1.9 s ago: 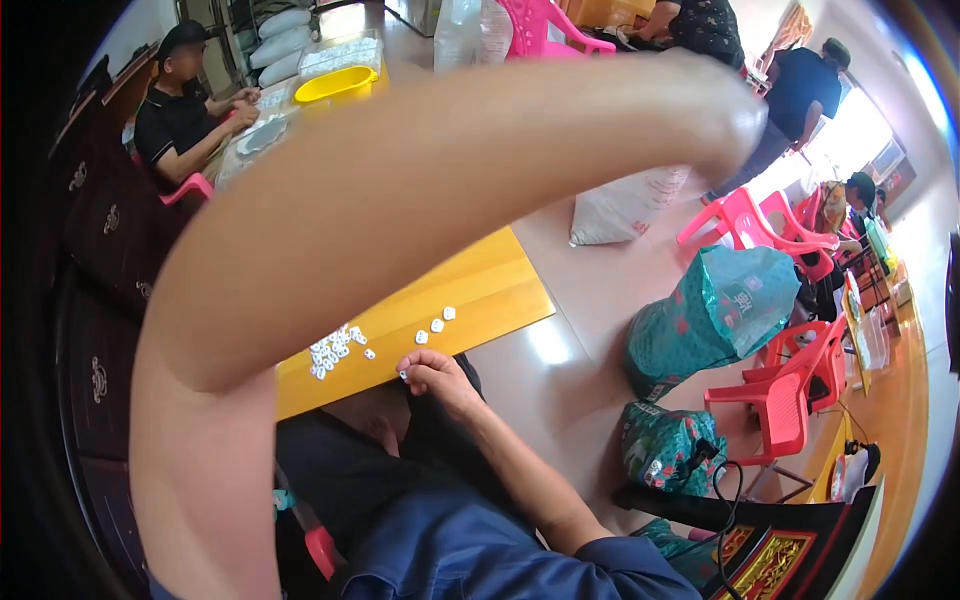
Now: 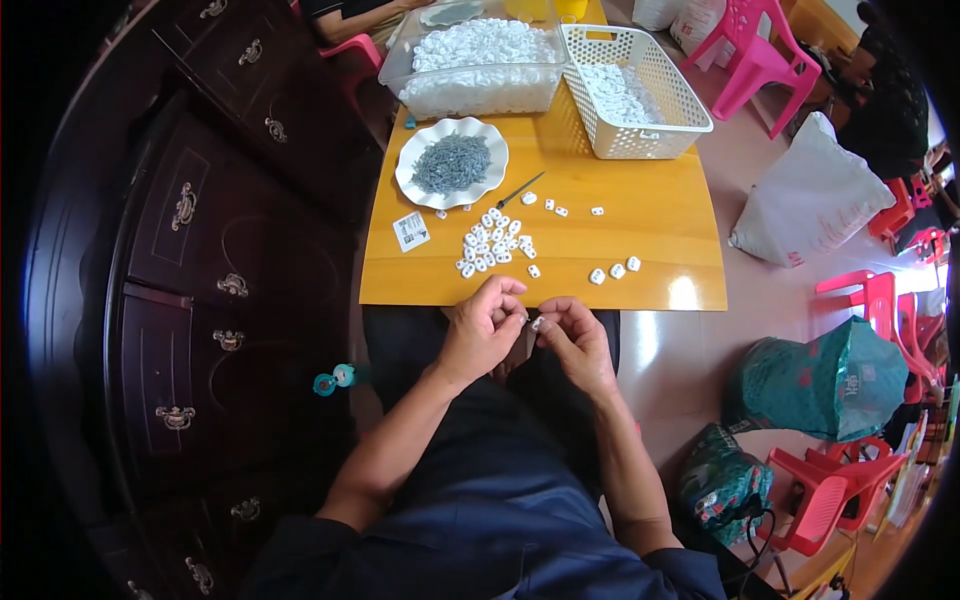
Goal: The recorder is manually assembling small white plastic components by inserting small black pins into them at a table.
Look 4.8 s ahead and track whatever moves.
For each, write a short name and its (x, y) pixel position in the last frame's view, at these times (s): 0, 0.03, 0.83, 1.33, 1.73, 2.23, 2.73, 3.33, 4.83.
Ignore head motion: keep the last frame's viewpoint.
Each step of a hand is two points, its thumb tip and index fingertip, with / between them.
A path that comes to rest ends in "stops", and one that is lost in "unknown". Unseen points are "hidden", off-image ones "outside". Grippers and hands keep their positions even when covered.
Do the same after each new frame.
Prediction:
left hand: (520, 315)/(520, 292) (520, 315)/(521, 293) (521, 320)/(521, 296) (520, 319)/(523, 296) (521, 318)/(525, 296) (524, 315)/(532, 286) (495, 281)/(500, 256) (502, 263)/(506, 251) (524, 314)/(531, 296)

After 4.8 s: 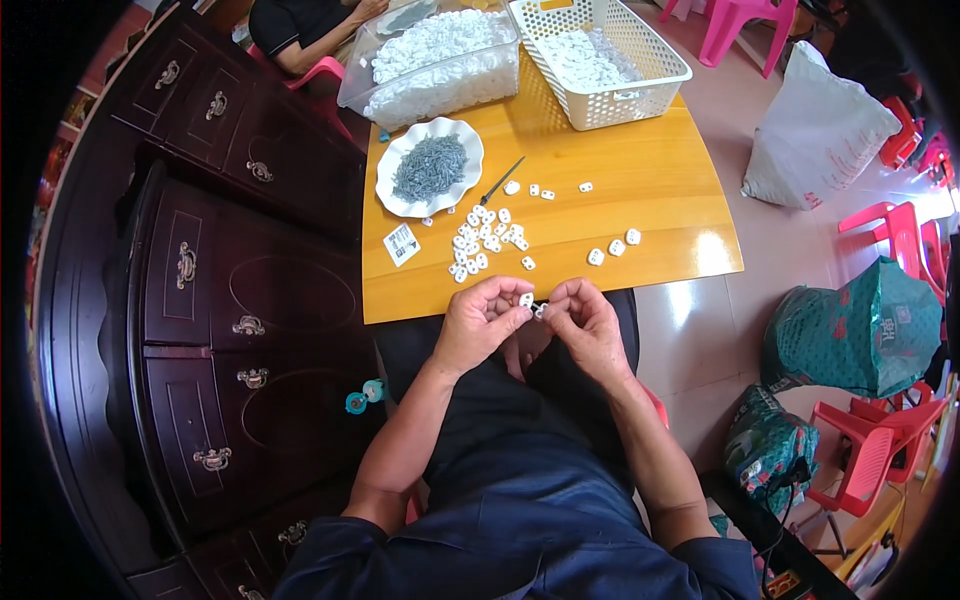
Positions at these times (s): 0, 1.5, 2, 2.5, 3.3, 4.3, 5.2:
small white plastic base: (540, 310) (543, 310) (541, 311) (540, 312) (547, 308) (552, 302) (578, 268)
white two-hole plastic cover: (526, 300) (529, 300) (535, 305) (539, 309) (547, 307) (552, 301) (578, 267)
left hand: (526, 310)/(530, 291) (527, 310)/(534, 288) (531, 313)/(538, 295) (539, 316)/(548, 299) (552, 314)/(553, 289) (554, 313)/(553, 295) (580, 270)/(577, 261)
right hand: (547, 310)/(551, 303) (548, 310)/(552, 302) (549, 310)/(552, 303) (549, 307)/(542, 307) (561, 298)/(548, 301) (563, 296)/(554, 305) (626, 273)/(619, 278)

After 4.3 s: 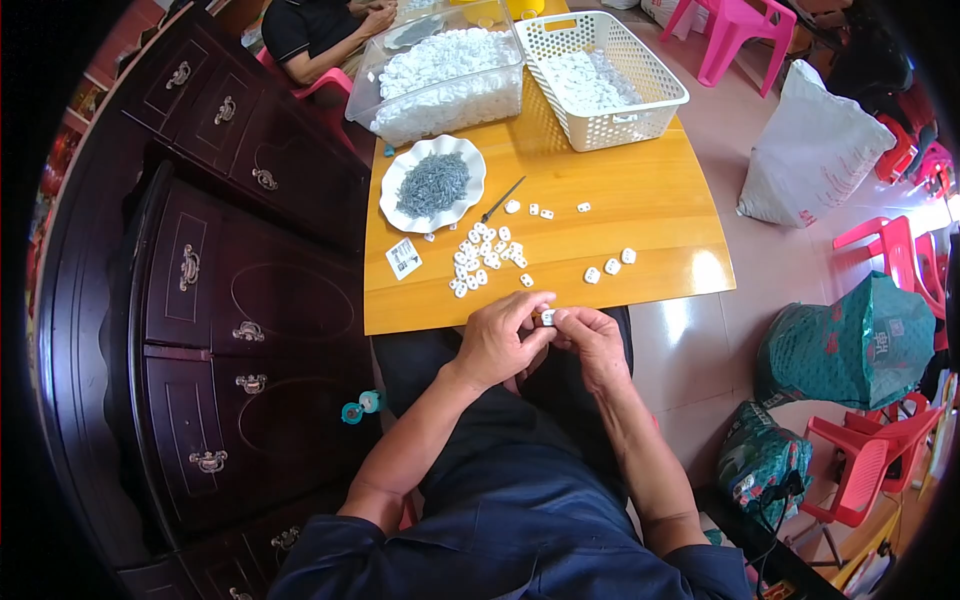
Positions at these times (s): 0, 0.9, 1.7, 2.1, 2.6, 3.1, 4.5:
small white plastic base: (547, 318) (574, 285) (609, 252) stops
white two-hole plastic cover: (547, 316) (574, 284) (609, 252) stops
left hand: (550, 328)/(549, 311) (575, 287)/(573, 279) (438, 210)/(436, 199) (444, 204)/(436, 193) (448, 198)/(442, 196) (438, 190)/(437, 192) (499, 252)/(496, 250)
right hand: (559, 312)/(550, 320) (620, 290)/(613, 295) (609, 290)/(601, 296) (606, 290)/(597, 296) (556, 313)/(553, 304) (481, 301)/(483, 255) (509, 314)/(498, 288)

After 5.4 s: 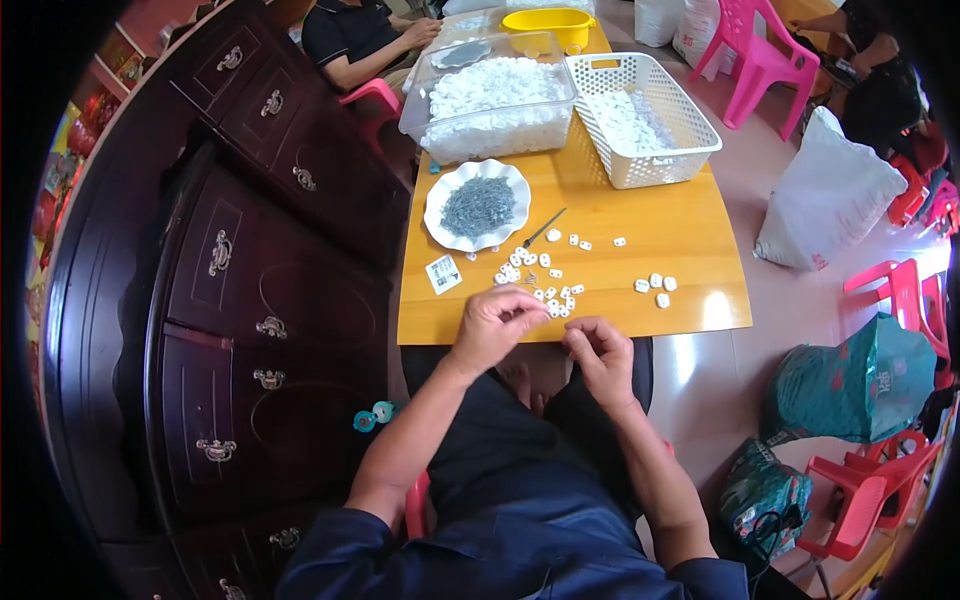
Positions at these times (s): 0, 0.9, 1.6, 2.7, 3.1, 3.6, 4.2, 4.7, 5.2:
left hand: (543, 315)/(542, 310) (544, 338)/(539, 337) (544, 333)/(539, 334) (532, 338)/(528, 343) (544, 341)/(540, 343) (533, 350)/(526, 352) (531, 342)/(523, 345) (532, 347)/(528, 348) (534, 348)/(531, 348)
right hand: (574, 333)/(573, 327) (557, 333)/(549, 341) (554, 331)/(549, 339) (543, 344)/(543, 343) (558, 343)/(557, 346) (534, 297)/(539, 296) (549, 226)/(548, 220) (567, 308)/(572, 302) (576, 312)/(586, 309)

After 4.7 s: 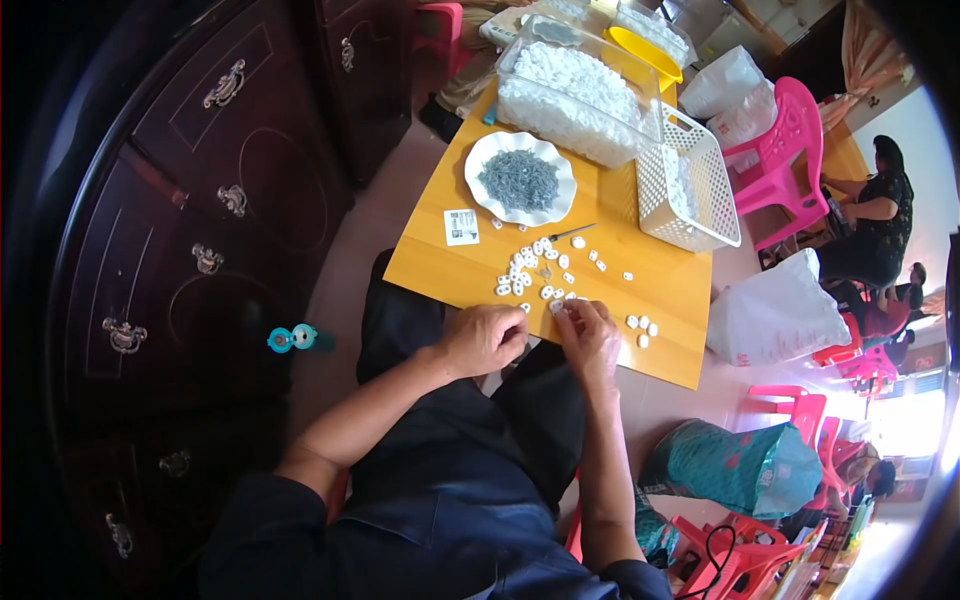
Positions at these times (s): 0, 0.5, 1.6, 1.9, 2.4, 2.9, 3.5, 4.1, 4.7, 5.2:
left hand: (524, 336)/(519, 336) (524, 338)/(521, 337) (546, 347)/(544, 346) (544, 348)/(541, 347) (545, 349)/(543, 347) (544, 347)/(543, 345) (543, 345)/(546, 342) (523, 346)/(530, 333) (513, 312)/(518, 300) (521, 325)/(520, 318)
right hand: (563, 312)/(569, 309) (570, 319)/(578, 321) (555, 353)/(555, 347) (551, 353)/(552, 348) (551, 353)/(551, 351) (554, 350)/(553, 346) (552, 350)/(551, 346) (550, 353)/(551, 346) (563, 352)/(562, 345) (563, 350)/(563, 347)

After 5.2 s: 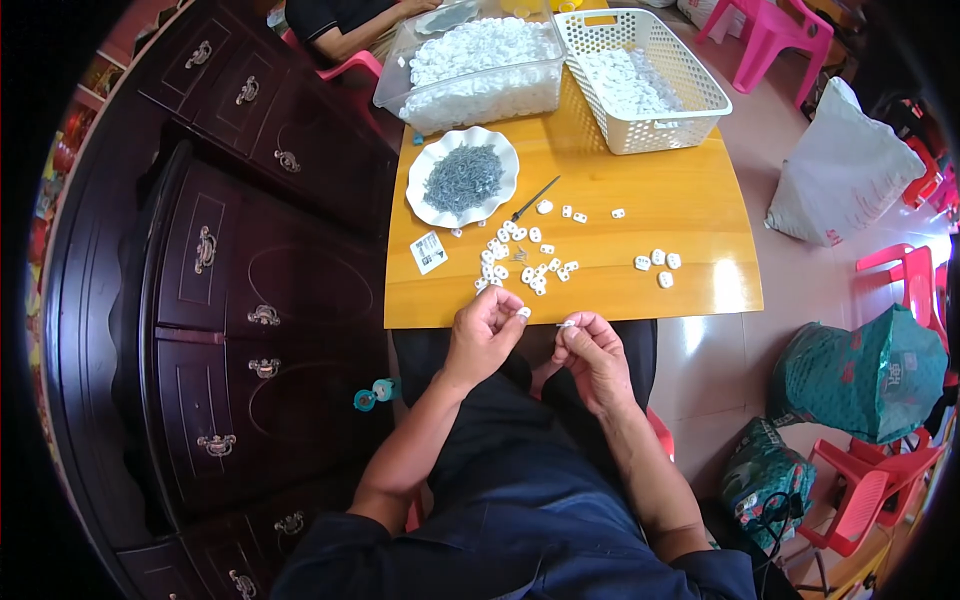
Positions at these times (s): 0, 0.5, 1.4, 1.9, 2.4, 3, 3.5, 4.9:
white two-hole plastic cover: (523, 312) (539, 318) (547, 327) (548, 328) (549, 332) (550, 330) stops
left hand: (523, 317)/(518, 310) (542, 331)/(542, 306) (541, 336)/(548, 313) (542, 339)/(549, 316) (544, 341)/(552, 322) (550, 347)/(558, 322) (566, 345)/(564, 314) (565, 341)/(563, 322)
right hand: (570, 328)/(570, 324) (573, 324)/(570, 327) (568, 327)/(565, 332) (568, 326)/(565, 334) (562, 330)/(556, 328) (559, 329)/(547, 335) (575, 320)/(560, 326) (571, 327)/(563, 335)

